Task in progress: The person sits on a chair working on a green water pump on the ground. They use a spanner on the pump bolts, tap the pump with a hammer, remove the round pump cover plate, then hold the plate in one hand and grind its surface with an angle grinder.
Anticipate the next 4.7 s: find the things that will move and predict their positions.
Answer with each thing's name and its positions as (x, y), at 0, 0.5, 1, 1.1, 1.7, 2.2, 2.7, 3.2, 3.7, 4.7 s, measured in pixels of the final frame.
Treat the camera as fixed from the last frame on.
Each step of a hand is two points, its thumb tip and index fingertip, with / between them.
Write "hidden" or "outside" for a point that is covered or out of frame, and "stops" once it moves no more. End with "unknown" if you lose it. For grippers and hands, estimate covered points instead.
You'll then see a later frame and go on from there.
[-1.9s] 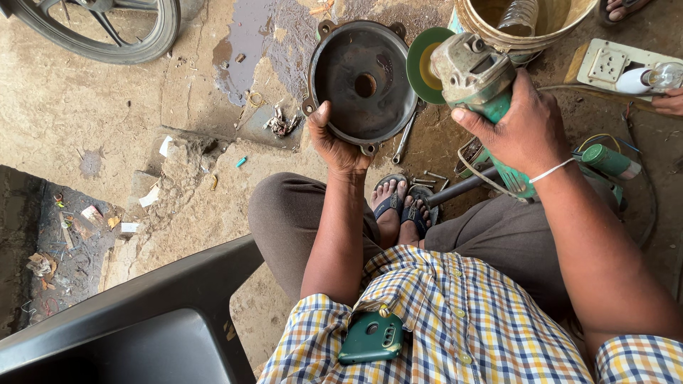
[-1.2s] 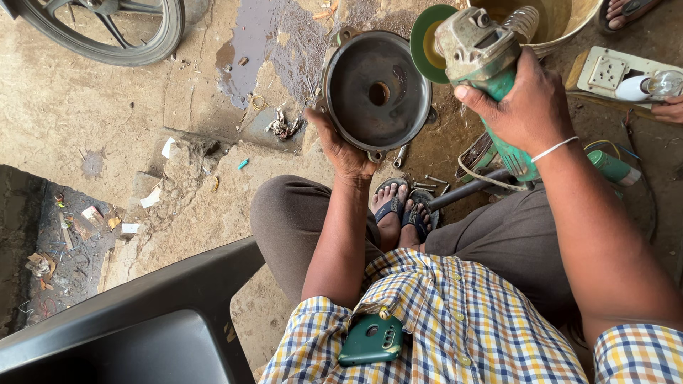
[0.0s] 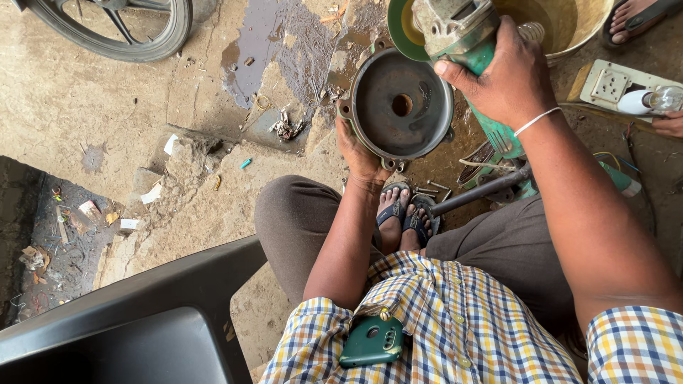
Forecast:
round metal pump cover plate: (401, 103) (405, 106) (409, 109) (410, 111) (406, 124) (405, 98) (405, 108) (424, 112) (430, 115) (431, 118)
green angle grinder: (470, 49) (446, 46) (428, 51) (424, 53) (410, 77) (503, 41) (531, 45) (506, 58) (485, 46) (443, 60)
left hand: (336, 108)/(370, 90) (345, 109)/(372, 92) (350, 107)/(373, 93) (350, 106)/(374, 92) (354, 106)/(382, 92) (339, 100)/(382, 81) (342, 106)/(373, 86) (365, 104)/(391, 91) (374, 106)/(397, 92) (386, 112)/(407, 104)
right hand: (445, 75)/(489, 36) (422, 76)/(467, 29) (403, 84)/(452, 23) (399, 87)/(448, 32) (387, 110)/(424, 57) (479, 60)/(517, 9) (494, 68)/(552, 32) (475, 83)/(529, 43) (457, 79)/(508, 33) (421, 95)/(467, 46)

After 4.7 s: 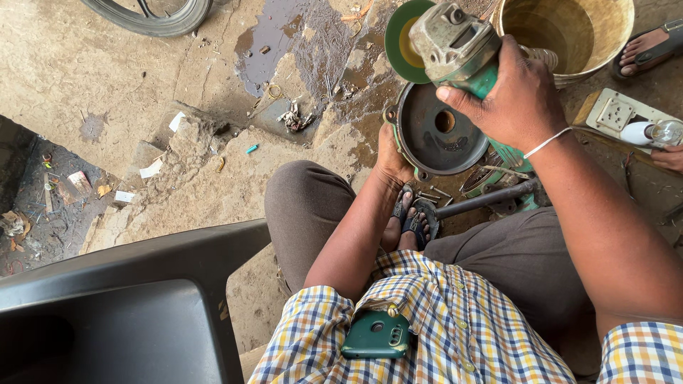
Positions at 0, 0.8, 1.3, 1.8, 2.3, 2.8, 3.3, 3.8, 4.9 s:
round metal pump cover plate: (443, 125) (438, 137) (438, 148) (442, 152) (453, 150) (460, 141) (443, 101) (397, 79) (375, 74)
green angle grinder: (466, 66) (450, 86) (443, 98) (441, 100) (453, 95) (469, 74) (565, 86) (526, 153) (463, 172)
left hand: (399, 113)/(421, 108) (398, 107)/(425, 102) (401, 102)/(431, 101) (401, 101)/(437, 103) (418, 105)/(448, 113) (419, 102)/(450, 103) (355, 92)/(426, 79) (336, 99)/(358, 77) (318, 105)/(341, 80)
right hand: (441, 97)/(491, 55) (428, 119)/(477, 79) (422, 133)/(468, 92) (423, 136)/(465, 91) (433, 133)/(475, 83) (443, 112)/(486, 63) (538, 118)/(587, 77) (496, 182)/(540, 144) (445, 201)/(483, 164)

